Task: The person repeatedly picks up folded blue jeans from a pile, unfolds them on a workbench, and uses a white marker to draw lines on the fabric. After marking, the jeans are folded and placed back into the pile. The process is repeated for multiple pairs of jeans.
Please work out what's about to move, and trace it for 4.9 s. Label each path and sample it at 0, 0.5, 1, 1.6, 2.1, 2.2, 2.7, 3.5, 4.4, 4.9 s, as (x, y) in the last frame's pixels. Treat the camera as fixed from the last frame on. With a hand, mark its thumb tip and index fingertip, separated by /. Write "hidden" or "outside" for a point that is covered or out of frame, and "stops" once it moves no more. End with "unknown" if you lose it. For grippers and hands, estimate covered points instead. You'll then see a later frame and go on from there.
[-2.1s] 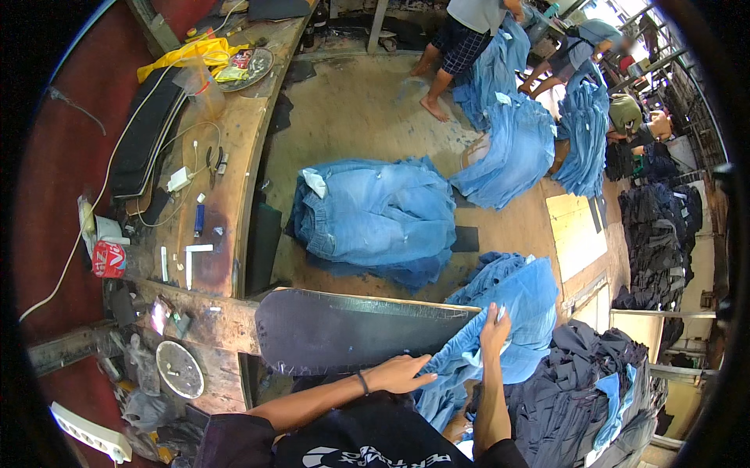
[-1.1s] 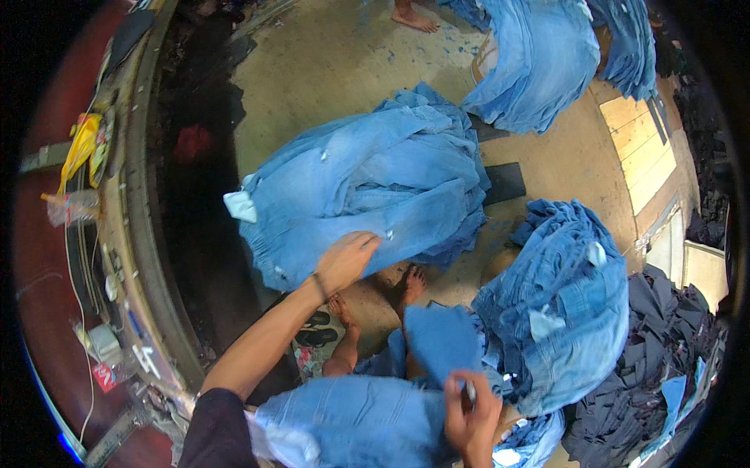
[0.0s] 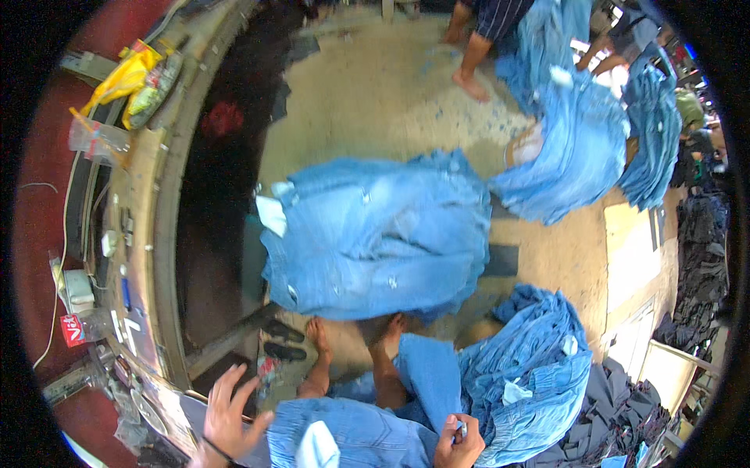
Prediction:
light blue jeans: (369, 435) (369, 444) (308, 444) (290, 448) (306, 434) (306, 435) (306, 436) (290, 435) (296, 437) (290, 439)
white pen-shaped marker tool: (459, 431) (444, 437) (354, 430) (422, 444) (447, 467) outside (500, 450) (471, 459) outside outside
left hand: (273, 411)/(252, 382) (311, 467)/(296, 454) (209, 405)/(210, 400) (190, 399)/(184, 394) (254, 422)/(224, 386) (243, 422)/(212, 386) (239, 395)/(222, 377) (235, 433)/(212, 399) (348, 426)/(330, 403) (364, 425)/(337, 406)
right hand: (452, 421)/(456, 416) (445, 427)/(450, 433) (351, 429)/(363, 430) (409, 440)/(431, 437) (434, 462)/(457, 458) (433, 464)/(453, 459) (496, 439)/(493, 439) (471, 453)/(469, 452) outside/(363, 466) (306, 461)/(311, 457)

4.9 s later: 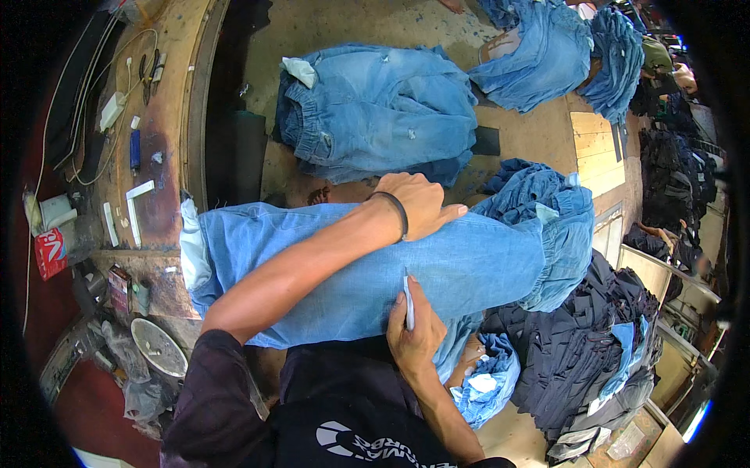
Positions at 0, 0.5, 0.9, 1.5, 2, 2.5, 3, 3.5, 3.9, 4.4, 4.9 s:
white pen-shaped marker tool: (409, 302) (406, 289) (407, 288) (406, 325) (411, 289) (410, 299) (412, 283) stops
left hand: (462, 210)/(419, 213) (469, 206)/(460, 188) (468, 197)/(462, 185) (463, 186)/(459, 177) (449, 189)/(456, 178) (458, 184)/(458, 175) (453, 184)/(454, 175) stops
right hand: (401, 295)/(411, 278) (401, 284)/(409, 262) (401, 281)/(409, 257) (399, 315)/(408, 293) (403, 279)/(409, 260) (403, 294)/(409, 273) (406, 279)/(413, 260) (407, 276)/(414, 255) (410, 280)/(420, 258) stops

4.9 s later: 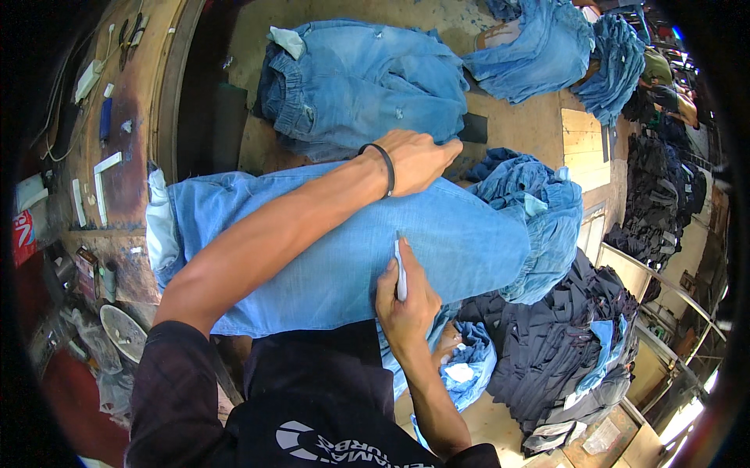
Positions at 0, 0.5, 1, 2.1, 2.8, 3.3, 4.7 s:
white pen-shaped marker tool: (400, 270) (402, 269) (405, 273) (406, 274) (412, 292) (413, 284) (401, 268)
left hand: (444, 164)/(443, 155) (437, 167)/(442, 155) (440, 165)/(442, 155) (434, 163)/(438, 153) (443, 161)/(442, 153) (440, 160)/(440, 153) (371, 263)/(373, 251)
right hand: (394, 265)/(407, 241) (394, 265)/(409, 241) (397, 268)/(410, 245) (398, 272)/(410, 247) (402, 283)/(414, 261) (403, 278)/(417, 255) (395, 267)/(395, 256)

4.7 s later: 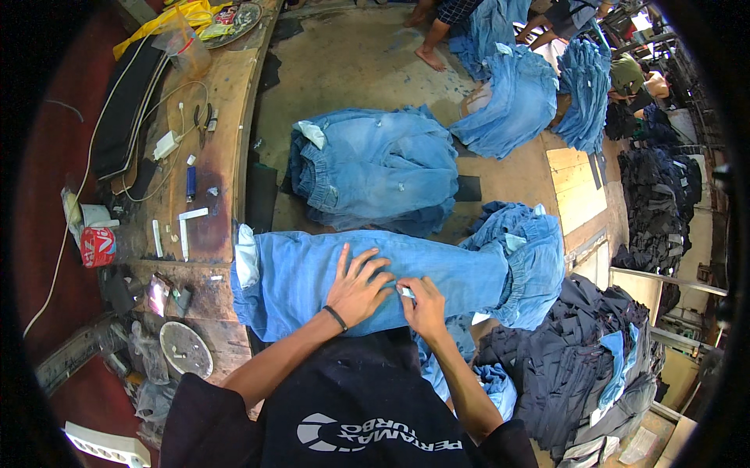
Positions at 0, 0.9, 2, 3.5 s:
light blue jeans: (369, 278) (376, 284) (388, 288) (414, 279)
white pen-shaped marker tool: (407, 292) (452, 280) (454, 277) (469, 291)
left hand: (386, 289)/(386, 281) (253, 305)/(238, 299) (369, 250)/(348, 246) (386, 307)/(375, 299)
right hand: (403, 293)/(402, 284) (437, 274)/(438, 270) (443, 264)/(443, 268) (458, 281)/(448, 290)

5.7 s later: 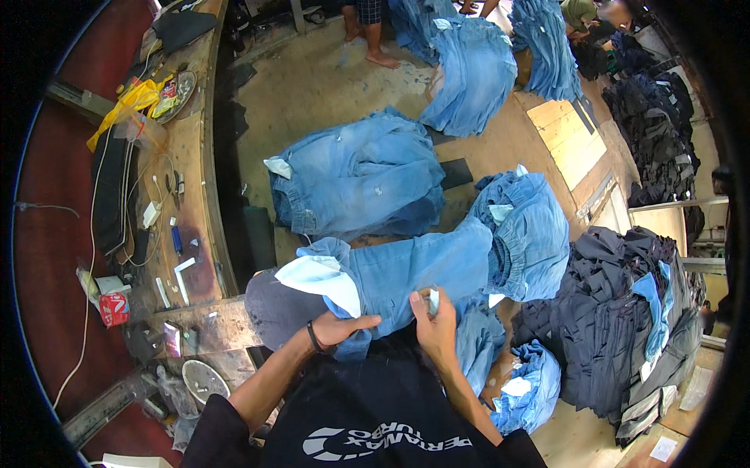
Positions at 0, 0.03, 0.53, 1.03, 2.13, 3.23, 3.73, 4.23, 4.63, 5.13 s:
white pen-shaped marker tool: (434, 302) (436, 305) (410, 303) (412, 300) (398, 301) (405, 301) (399, 306) (408, 308) (408, 295) (409, 307)
right hand: (410, 297)/(413, 311) (409, 301)/(412, 311) (392, 312)/(390, 315) (389, 307)/(388, 311) (380, 306)/(382, 312) (384, 313)/(388, 315) (385, 321)/(393, 323) (386, 320)/(393, 322) (387, 305)/(390, 312) (384, 318)/(395, 326)

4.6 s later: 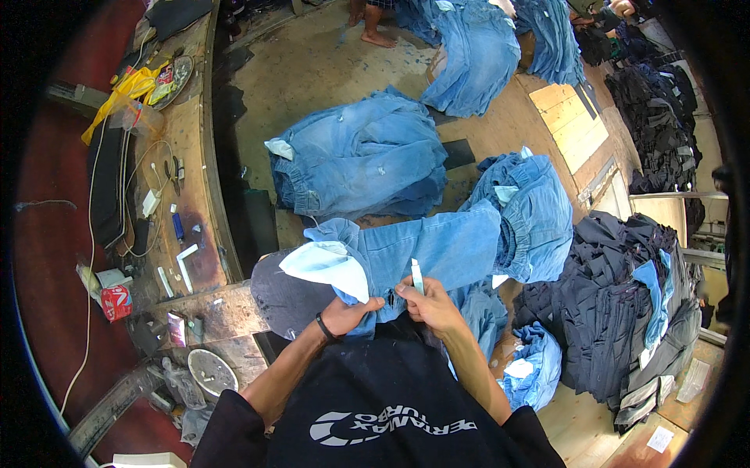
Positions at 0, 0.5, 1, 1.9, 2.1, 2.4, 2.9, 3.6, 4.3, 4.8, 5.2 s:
white pen-shaped marker tool: (417, 276) (418, 288) (417, 286) (405, 273) (405, 274) (404, 277) (406, 283) (412, 287) (408, 289) (405, 297) (419, 289)
right hand: (396, 286)/(399, 293) (394, 299)/(404, 307) (395, 296)/(404, 304) (388, 289)/(396, 294) (390, 290)/(400, 295) (389, 289)/(397, 296) (387, 298)/(397, 303) (394, 297)/(404, 309) (394, 304)/(402, 310) (388, 308)/(397, 313) (399, 299)/(401, 306)

